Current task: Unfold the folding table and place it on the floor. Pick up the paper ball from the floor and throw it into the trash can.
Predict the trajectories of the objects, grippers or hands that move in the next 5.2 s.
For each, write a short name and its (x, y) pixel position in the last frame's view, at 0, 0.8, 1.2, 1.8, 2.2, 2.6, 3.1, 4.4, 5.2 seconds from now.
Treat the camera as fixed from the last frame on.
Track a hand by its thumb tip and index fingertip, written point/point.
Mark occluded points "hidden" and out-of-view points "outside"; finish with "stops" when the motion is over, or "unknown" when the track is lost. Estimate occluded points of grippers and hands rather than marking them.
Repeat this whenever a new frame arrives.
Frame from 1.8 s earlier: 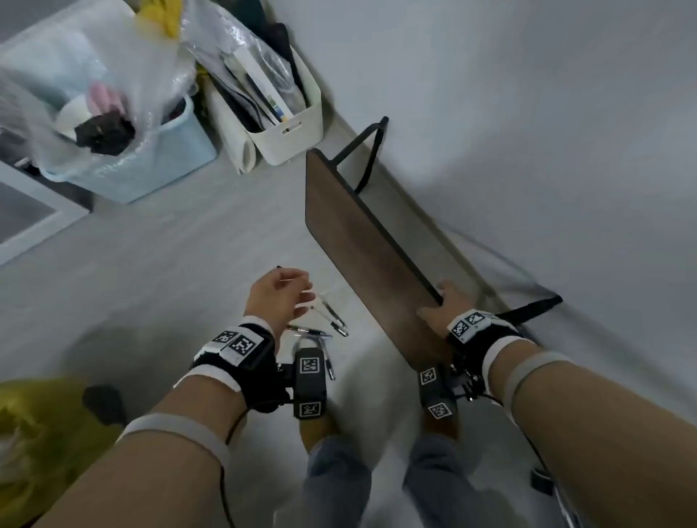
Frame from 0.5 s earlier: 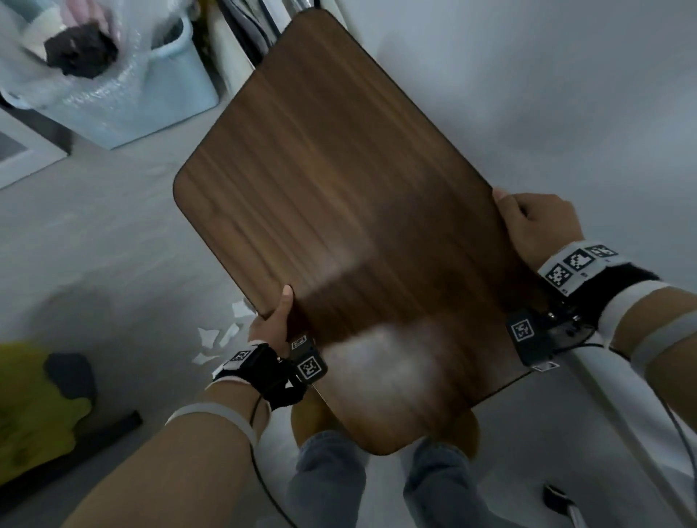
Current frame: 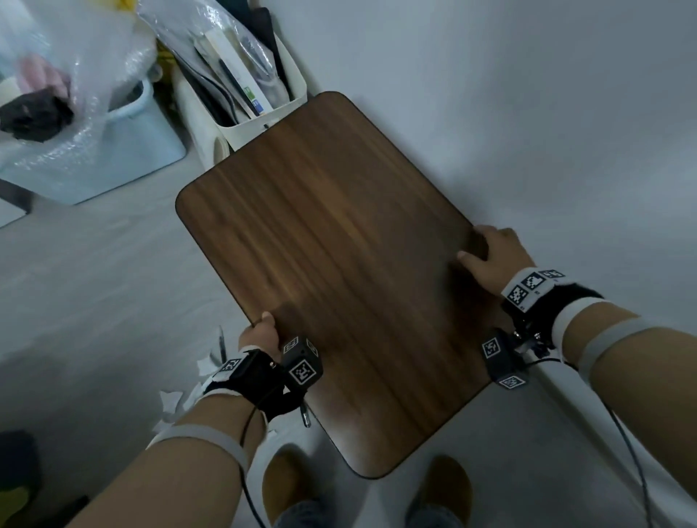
brown wooden folding table: (343, 278) (359, 267) (368, 251) (360, 242) (263, 322) stops
white paper scraps: (187, 390) (187, 390) (187, 390) (187, 390) (187, 390) (187, 390) (198, 383) (224, 424) (61, 441)
left hand: (271, 318)/(272, 332) (299, 301)/(295, 294) (298, 289)/(294, 282) (226, 349)/(236, 320) (174, 445)/(176, 429) (234, 416)/(227, 401) (201, 414)/(189, 382) (216, 435)/(218, 432) (42, 453)/(51, 439)
right hand: (458, 253)/(476, 232) (475, 336)/(468, 332) (465, 334)/(465, 329) (434, 340)/(441, 344) (280, 422)/(274, 422) (298, 384)/(311, 366) (217, 383)/(203, 368) (251, 447)/(248, 432) (46, 462)/(34, 457)

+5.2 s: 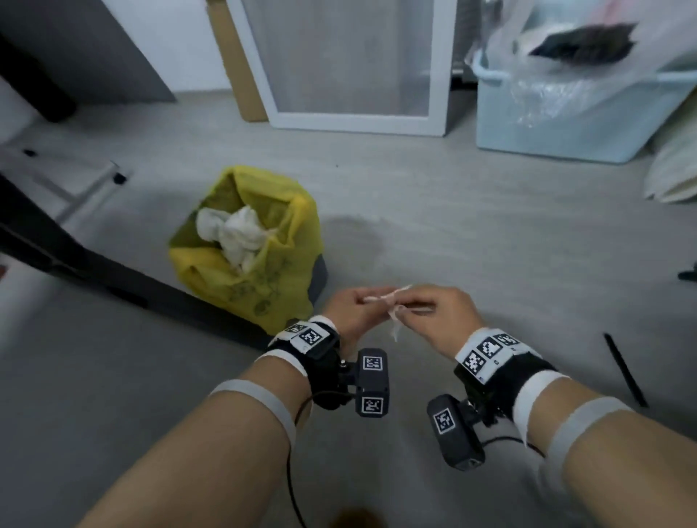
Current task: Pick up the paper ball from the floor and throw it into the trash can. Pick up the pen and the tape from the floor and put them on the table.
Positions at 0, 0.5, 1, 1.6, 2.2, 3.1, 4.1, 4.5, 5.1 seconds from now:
white paper scraps: (390, 305) (234, 215) hidden hidden hidden hidden hidden hidden hidden
slim all-black pen: (625, 369) (625, 369) (625, 369) (625, 369) (625, 369) (625, 369) (603, 374) (607, 374) hidden
bunch of blue and black pens: (567, 437) (567, 437) (567, 437) (567, 437) (580, 460) (563, 400) (545, 436) (490, 387) hidden
bunch of clear gel pens: hidden hidden hidden (633, 449) (617, 444) (596, 462) (614, 386) (637, 386) hidden
clear tape roll: (559, 479) (559, 479) (559, 479) (559, 479) (559, 479) (559, 479) (541, 482) (519, 423) hidden
left hand: (398, 302)/(401, 297) (269, 222)/(226, 194) (509, 353)/(514, 343) (504, 387)/(511, 373) (573, 451)/(578, 435) (563, 412)/(546, 390) (537, 461)/(531, 440) (494, 412)/(486, 408) unknown
right hand: (395, 312)/(391, 299) (379, 292)/(370, 284) (577, 398)/(568, 385) (641, 472)/(674, 460) (619, 467)/(635, 461) (590, 472)/(597, 487) (611, 404)/(615, 415) (628, 418)/(612, 409) unknown

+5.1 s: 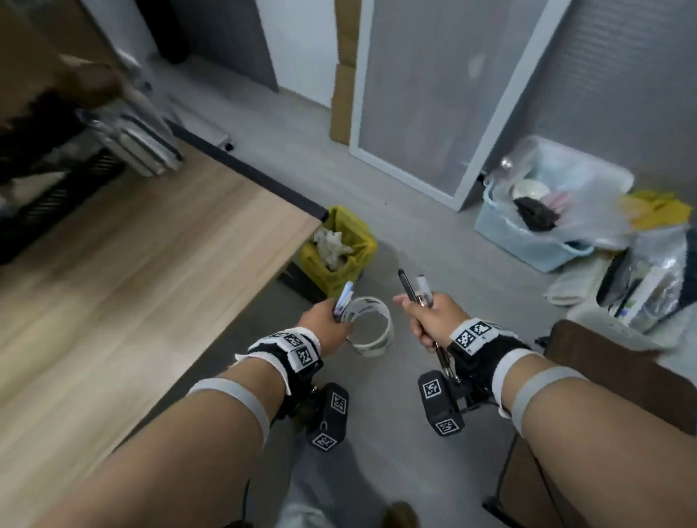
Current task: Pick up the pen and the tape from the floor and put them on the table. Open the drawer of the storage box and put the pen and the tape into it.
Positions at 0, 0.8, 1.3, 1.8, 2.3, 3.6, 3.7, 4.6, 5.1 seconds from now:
slim all-black pen: (408, 288) outside outside outside outside outside outside outside outside
bunch of blue and black pens: (343, 300) outside outside outside outside stops
bunch of clear gel pens: (425, 292) outside outside outside hidden outside stops
clear tape roll: (368, 326) outside outside outside stops
left hand: (350, 322)/(349, 314) outside outside outside outside outside outside outside outside
right hand: (404, 300)/(394, 306) outside/(12, 370) outside/(1, 335) outside outside (13, 383)/(24, 379) (1, 388)/(17, 380) outside outside

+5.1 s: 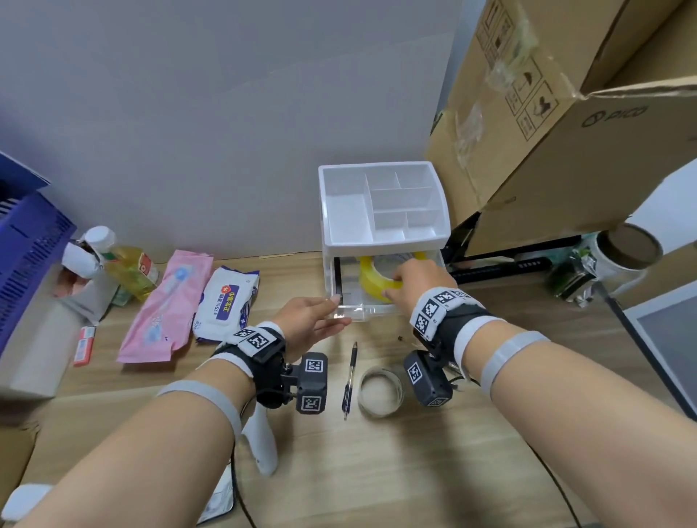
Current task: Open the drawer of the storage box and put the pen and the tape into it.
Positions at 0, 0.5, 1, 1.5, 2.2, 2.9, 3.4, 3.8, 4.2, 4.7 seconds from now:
bunch of blue and black pens: (350, 380) (350, 380) (350, 380) (350, 380) (306, 345) (355, 366) (355, 366) (352, 341) (337, 333) (299, 314)
bunch of clear gel pens: (435, 355) (435, 355) (435, 355) (435, 355) (412, 354) (420, 345) (415, 356) (418, 351) (404, 316) (421, 299)
clear plastic drawer with yellow tape: (376, 292) (389, 287) (391, 261) (393, 254) (401, 260) stops
yellow tape roll: (387, 274) (402, 263) (402, 263) hidden hidden hidden hidden hidden hidden hidden
left hand: (341, 298)/(339, 307) (357, 309)/(319, 268) (354, 272)/(328, 244) (348, 259)/(331, 244) (298, 371)/(288, 356) (359, 281)/(348, 288) (349, 353)/(309, 334) (353, 373)/(330, 347) (328, 369)/(326, 346) (287, 335)/(278, 332)
right hand: (386, 289)/(401, 291) (456, 279)/(467, 282) (434, 268)/(447, 246) (427, 264)/(440, 242) (422, 376)/(422, 347) (392, 381)/(398, 371) (429, 380)/(426, 347) (433, 370)/(432, 356) (403, 330)/(397, 334) (392, 306)/(378, 303)

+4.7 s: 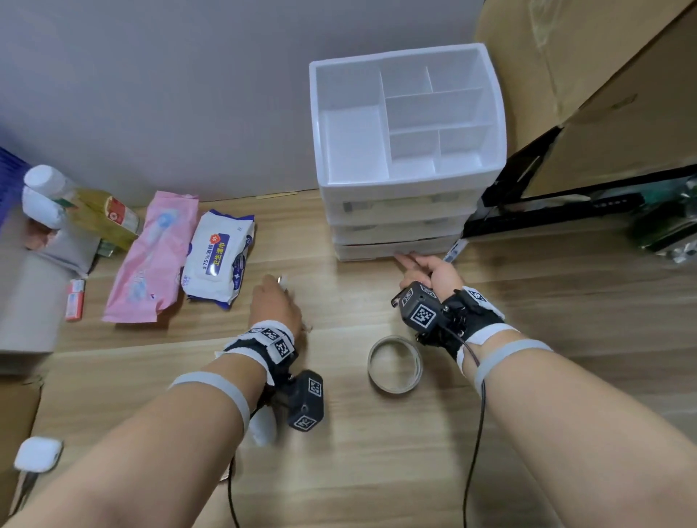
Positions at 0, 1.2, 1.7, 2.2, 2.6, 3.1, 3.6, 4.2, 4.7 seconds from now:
bunch of blue and black pens: (281, 283) (420, 267) (380, 269) (363, 278) (375, 277) (409, 278) (402, 271) (399, 269) hidden
bunch of clear gel pens: (453, 253) (450, 279) (401, 268) hidden hidden hidden hidden hidden hidden
clear plastic drawer with red item: (396, 249) (425, 290) (425, 290) (425, 290) (425, 290) (425, 290) (425, 290) (431, 281) (419, 266)
left hand: (286, 295)/(276, 290) (408, 271)/(405, 263) (369, 276)/(370, 259) (357, 288)/(346, 278) (371, 282)/(367, 273) (399, 292)/(389, 266) (388, 284)/(383, 266) (383, 301)/(386, 299) (376, 291)/(381, 264)
right hand: (415, 261)/(398, 255) (470, 301)/(467, 284) (435, 276)/(418, 259) (410, 274)/(391, 264) (410, 274)/(396, 265) (398, 289)/(396, 271) (434, 267)/(430, 270) (458, 275)/(450, 285) (429, 287)/(424, 269)

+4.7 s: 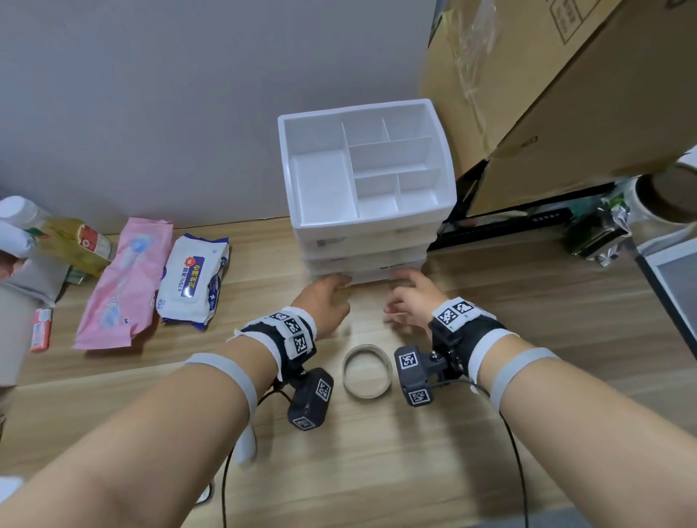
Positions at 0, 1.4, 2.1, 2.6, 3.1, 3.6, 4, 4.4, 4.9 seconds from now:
clear tape roll: (367, 372) (367, 372) (394, 376) (439, 310) (413, 284) (405, 283) (404, 286) (405, 284) (406, 276)
clear plastic drawer with green packets: (367, 258) (375, 295) (378, 293) (378, 293) (378, 293) (378, 293) (370, 291) (373, 288) (373, 280)
green packets: hidden (376, 281) (385, 287) (374, 285) (361, 270) (351, 271) (342, 279) stops
left hand: (346, 303)/(350, 278) (336, 289)/(307, 279) (372, 308)/(393, 284) (351, 309)/(398, 304) (355, 310)/(377, 276) (375, 299)/(365, 286) (356, 321)/(359, 281) (365, 318)/(393, 271) (397, 314)/(399, 279)
right hand: (394, 298)/(389, 281) (389, 317)/(387, 318) (409, 368)/(413, 370) (464, 304)/(467, 312) (440, 275)/(434, 273) (436, 275)/(432, 264) (421, 286)/(433, 293) (414, 279)/(434, 282) (420, 276)/(435, 274)

